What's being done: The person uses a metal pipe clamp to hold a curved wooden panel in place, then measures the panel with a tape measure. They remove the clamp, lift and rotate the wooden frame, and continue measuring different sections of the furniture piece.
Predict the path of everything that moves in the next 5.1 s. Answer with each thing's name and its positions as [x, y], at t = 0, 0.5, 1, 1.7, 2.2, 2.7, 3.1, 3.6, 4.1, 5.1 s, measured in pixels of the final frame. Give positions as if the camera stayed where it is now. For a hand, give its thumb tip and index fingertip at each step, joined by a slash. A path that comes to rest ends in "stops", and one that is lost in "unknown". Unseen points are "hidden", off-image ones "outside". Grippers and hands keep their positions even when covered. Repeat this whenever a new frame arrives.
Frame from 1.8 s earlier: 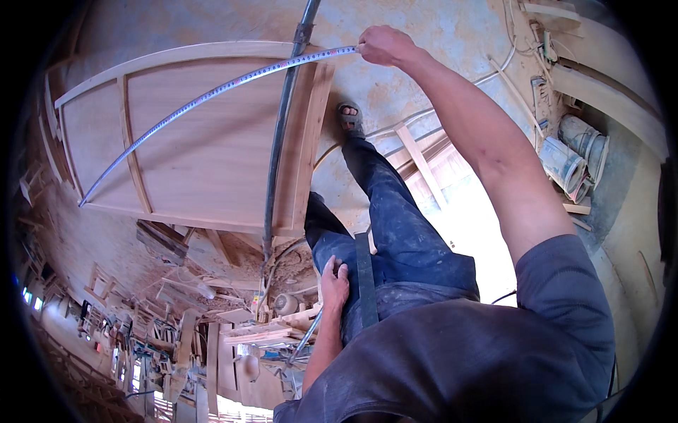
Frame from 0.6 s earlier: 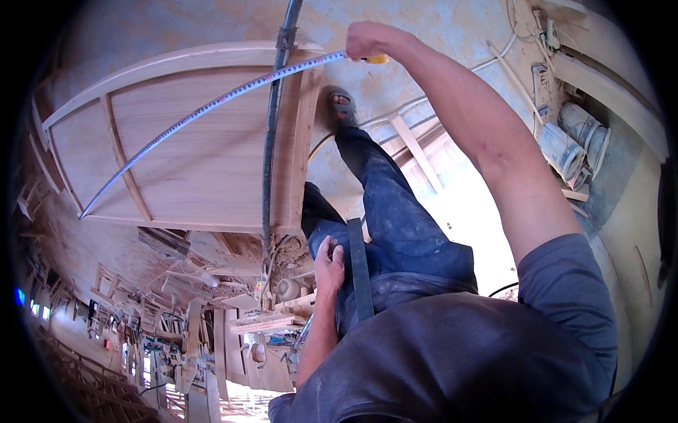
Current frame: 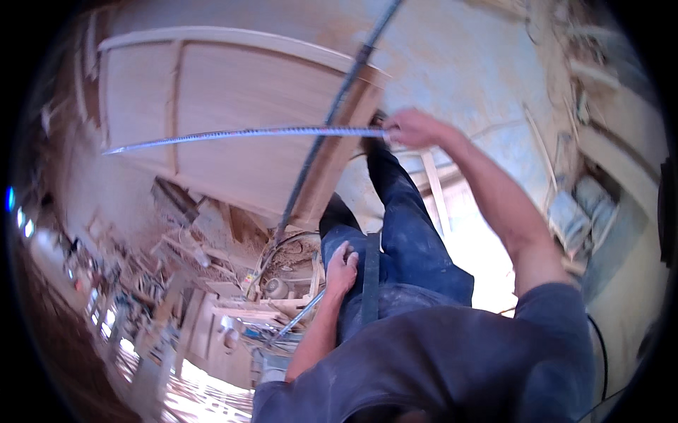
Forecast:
yellow tape measure: [394, 132] [428, 191] [407, 171] [383, 148] [363, 304] [68, 367] hidden hidden hidden hidden
wooden cabinet frame: [233, 122] [233, 122] [233, 122] [241, 123] [169, 207] [134, 211] [72, 172] [30, 181] [32, 161] [34, 164]
long metal pipe clamp: [323, 132] [323, 132] [323, 132] [323, 132] [241, 252] hidden hidden hidden hidden hidden
left hand: [354, 255]/[346, 243] [342, 260]/[334, 247] [327, 264]/[330, 255] [315, 200]/[313, 190] [262, 319]/[260, 297] [90, 344]/[86, 330] unknown
right hand: [391, 139]/[396, 136] [416, 188]/[424, 193] [395, 160]/[393, 150] [374, 138]/[370, 130] [335, 287]/[314, 260] unknown

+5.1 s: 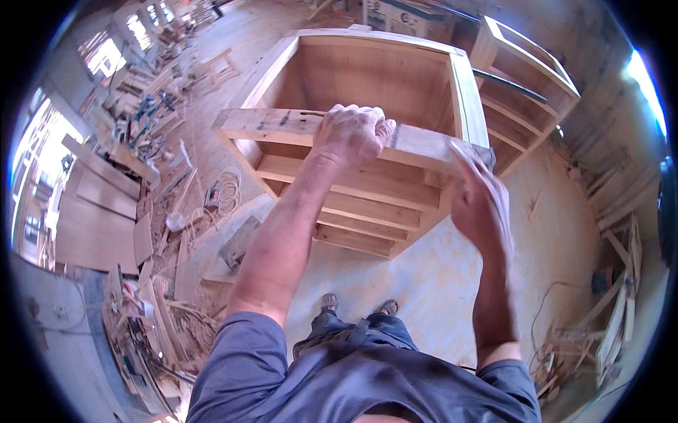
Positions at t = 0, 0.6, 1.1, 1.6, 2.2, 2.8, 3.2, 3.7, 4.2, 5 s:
yellow tape measure: hidden hidden [451, 308] hidden hidden hidden [412, 398] outside [379, 307] [439, 247]
wooden cabinet frame: [355, 137] [399, 143] [410, 165] [410, 180] [363, 229] [353, 254] [387, 250] [380, 240] [424, 229] [469, 166]
left hand: [389, 121]/[375, 125] [383, 107]/[369, 105] [402, 105]/[386, 110] [418, 119]/[402, 107] [434, 191]/[398, 193] [362, 180]/[382, 160] [392, 192]/[377, 161] [378, 138]/[373, 114] [377, 138]/[370, 119] [445, 87]/[436, 79]
right hand: [469, 191]/[459, 154] [424, 300]/[416, 292] [448, 286]/[445, 279] [472, 98]/[472, 95] [458, 166]/[471, 159] [485, 213]/[494, 208] [414, 380]/[420, 374] [387, 410]/[390, 410] [412, 280]/[391, 275] [458, 226]/[448, 227]

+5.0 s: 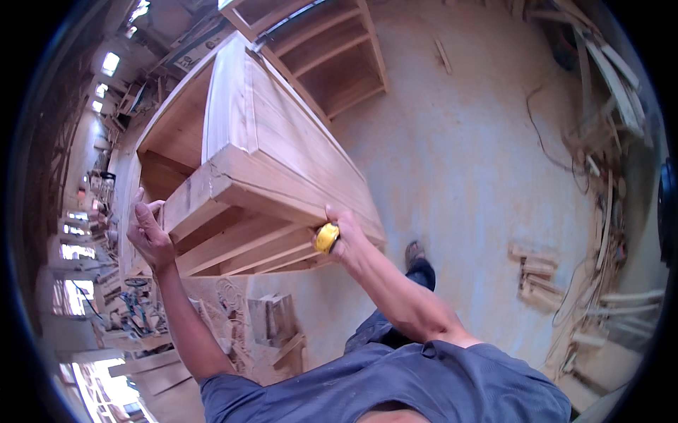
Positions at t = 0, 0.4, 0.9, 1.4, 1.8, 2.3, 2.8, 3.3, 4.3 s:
yellow tape measure: [326, 238] [328, 228] [357, 208] [418, 173] [457, 175] [466, 169] [498, 164] [430, 57] hidden
wooden cabinet frame: [249, 174] [257, 153] [274, 159] [311, 147] [361, 175] [368, 190] [375, 205] [382, 221] [336, 326]
left hand: [137, 204]/[145, 187] [139, 190]/[148, 182] [118, 207]/[126, 206] [170, 177]/[163, 214] [299, 202]/[264, 234] unknown
right hand: [325, 204]/[319, 213] [324, 195]/[314, 209] [339, 172]/[336, 191] [384, 153]/[385, 168] [421, 157]/[421, 173] [440, 149]/[436, 163] [478, 154]/[476, 161] [383, 47]/[381, 59] [446, 112]/[388, 52]

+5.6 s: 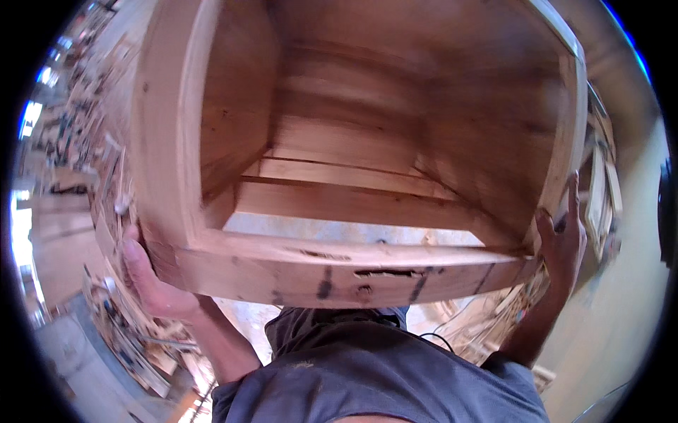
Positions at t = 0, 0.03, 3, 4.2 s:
yellow tape measure: hidden hidden [429, 271] [375, 302]
wooden cabinet frame: [355, 159] [357, 151] [329, 58] [328, 30]
left hand: [131, 249]/[128, 227] [122, 223]/[123, 201] outside outside
right hand: [548, 214]/[575, 173] [549, 214]/[576, 174] [436, 239]/[438, 239] [381, 278]/[381, 278]

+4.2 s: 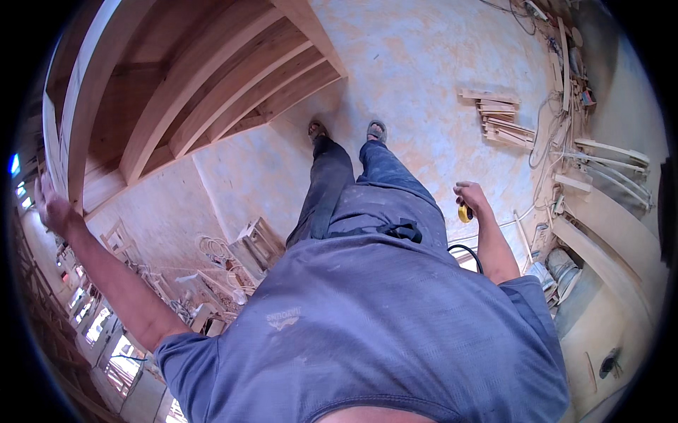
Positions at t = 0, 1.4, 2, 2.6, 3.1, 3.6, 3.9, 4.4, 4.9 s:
yellow tape measure: [465, 211] [440, 204] [442, 161] outside hidden hidden hidden hidden hidden
wooden cabinet frame: [185, 90] [173, 41] [153, 40] [161, 38] [164, 45] [200, 45] hidden hidden outside
left hand: [45, 177]/[43, 175] [59, 168]/[68, 161] [119, 192]/[114, 208] [266, 93]/[281, 83] [282, 105]/[286, 93] [295, 107]/[290, 115] [306, 112]/[293, 124] [368, 86]/[361, 103] [409, 53]/[410, 70]
right hand: [455, 190]/[454, 185] [432, 185]/[432, 187] [430, 136]/[429, 126] outside unknown

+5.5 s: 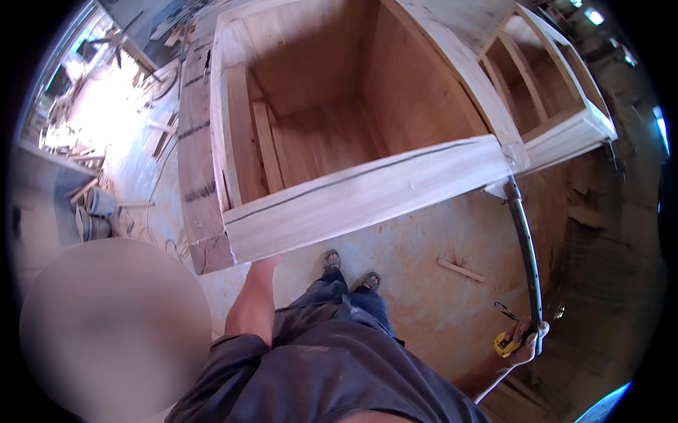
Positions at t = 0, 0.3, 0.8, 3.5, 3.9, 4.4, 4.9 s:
yellow tape measure: [507, 343] [503, 343] [507, 337] [435, 414] [428, 414] [420, 405] [300, 380]
wooden cabinet frame: [339, 132] [326, 150] [377, 243] [358, 244] [382, 216] [386, 197] [376, 212]
long metal pipe clamp: [527, 249] [523, 251] [532, 267] [489, 378] [488, 377] [489, 383] [489, 383]
left hand: [272, 228]/[270, 228] [221, 231]/[228, 226] [280, 248]/[252, 201] unknown
right hand: [535, 336]/[541, 323] [539, 331]/[540, 311] [544, 330]/[547, 303] outside/[492, 395] [474, 419]/[451, 406] [462, 399]/[458, 379] [330, 348]/[321, 333]

